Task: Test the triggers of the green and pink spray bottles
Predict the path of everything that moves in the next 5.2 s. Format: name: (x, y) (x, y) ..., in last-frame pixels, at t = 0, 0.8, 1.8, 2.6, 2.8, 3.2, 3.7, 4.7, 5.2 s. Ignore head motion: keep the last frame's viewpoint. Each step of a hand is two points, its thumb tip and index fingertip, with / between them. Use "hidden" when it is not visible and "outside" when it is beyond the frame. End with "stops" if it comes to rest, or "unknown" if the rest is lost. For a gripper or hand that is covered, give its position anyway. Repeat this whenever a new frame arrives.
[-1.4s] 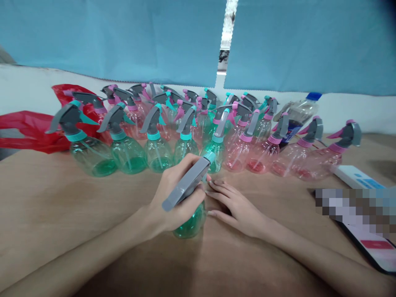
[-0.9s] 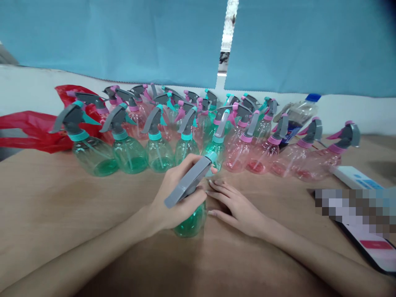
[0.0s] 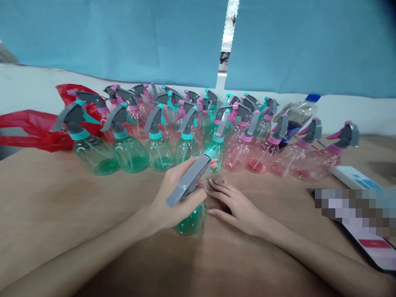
left hand: (202, 188)/(215, 169) (202, 190)/(215, 170) (203, 188)/(214, 172) (202, 188)/(209, 186) (203, 189)/(212, 182) (203, 187)/(216, 164) (203, 190)/(219, 168) (203, 189)/(217, 178) (202, 190)/(211, 187)

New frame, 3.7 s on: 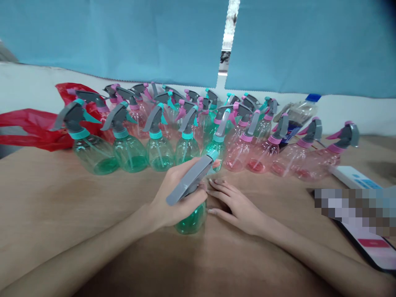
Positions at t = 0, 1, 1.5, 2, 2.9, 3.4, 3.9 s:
green spray bottle with grey head: (189, 203) (189, 204) (189, 205) (190, 204) (191, 203) (191, 202) (177, 211)
left hand: (203, 189)/(219, 167) (203, 189)/(218, 177) (202, 190)/(211, 186) (205, 187)/(220, 172) (203, 188)/(216, 166) (213, 195)/(206, 157) (181, 240)/(177, 199)
right hand: (211, 215)/(206, 191) (211, 215)/(204, 191) (210, 215)/(205, 191) (211, 214)/(206, 191) (211, 215)/(206, 191) (211, 214)/(206, 192) (201, 200)/(202, 192)

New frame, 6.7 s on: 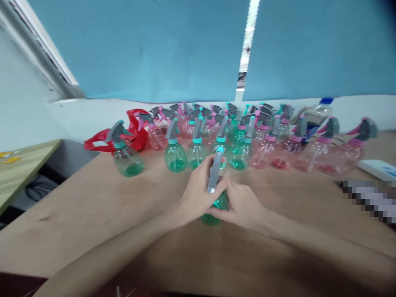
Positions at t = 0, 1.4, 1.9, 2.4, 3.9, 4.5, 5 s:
green spray bottle with grey head: (214, 196) (239, 181) (239, 181) (239, 180) (239, 181) (243, 179) (240, 181)
left hand: (224, 179)/(226, 162) (247, 170)/(256, 162) (247, 169)/(250, 159) (247, 170)/(251, 162) (247, 170)/(253, 160) (254, 168)/(257, 165) (250, 170)/(256, 161)
right hand: (203, 211)/(211, 188) (252, 193)/(246, 177) stops

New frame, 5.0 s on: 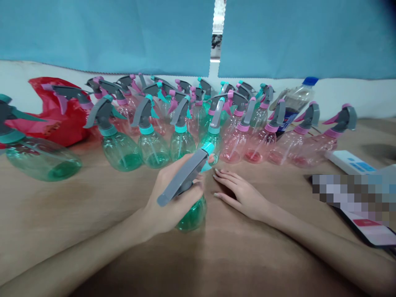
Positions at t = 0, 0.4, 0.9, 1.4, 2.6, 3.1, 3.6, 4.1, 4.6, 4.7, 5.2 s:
left hand: (202, 184)/(212, 170) (203, 181)/(208, 166) (202, 182)/(212, 164) (202, 181)/(212, 164) (200, 185)/(208, 177) (201, 187)/(216, 163) (200, 184)/(213, 163) (200, 185)/(214, 163) (201, 185)/(215, 162) (202, 186)/(218, 163) (202, 187)/(211, 179)

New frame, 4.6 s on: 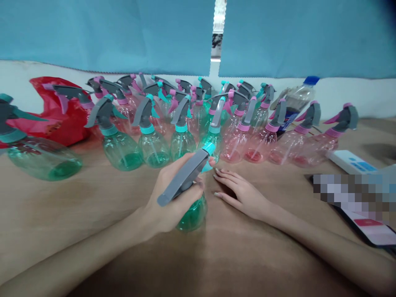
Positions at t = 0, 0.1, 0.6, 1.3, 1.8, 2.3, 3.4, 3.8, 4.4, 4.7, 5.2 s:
left hand: (201, 184)/(215, 161) (203, 185)/(218, 163) (202, 187)/(212, 178) (201, 189)/(217, 167) (202, 187)/(214, 166) (201, 184)/(213, 167) (199, 181)/(203, 176) (200, 181)/(201, 179) (204, 186)/(217, 162) (202, 184)/(210, 169) (205, 180)/(208, 158)

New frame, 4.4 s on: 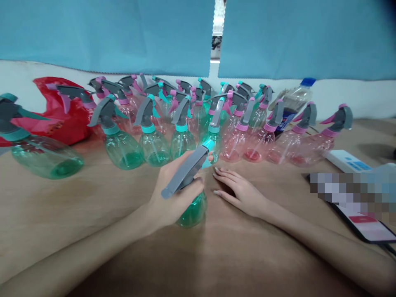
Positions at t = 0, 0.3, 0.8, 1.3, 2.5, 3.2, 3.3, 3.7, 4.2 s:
green spray bottle with grey head: (189, 196) (189, 195) (191, 192) (182, 196) (88, 160) (88, 153) (84, 154) (82, 149) (82, 149)
green spray bottle with grey head: (121, 143) (121, 143) (121, 143) (121, 143) (120, 150) (119, 152) (118, 154) (107, 185) (130, 234)
left hand: (204, 183)/(216, 159) (202, 181)/(209, 167) (205, 177)/(208, 156) (198, 201)/(191, 185) (83, 146)/(76, 143) (78, 143)/(55, 130) (70, 153)/(39, 136) (89, 201)/(74, 174) (143, 200)/(139, 173)
right hand: (217, 193)/(212, 176) (217, 194)/(211, 176) (217, 194)/(212, 177) (214, 189)/(210, 178) (98, 155)/(126, 136) (91, 161)/(124, 136) (91, 164)/(123, 139) (87, 201)/(110, 169) (114, 266)/(132, 204)

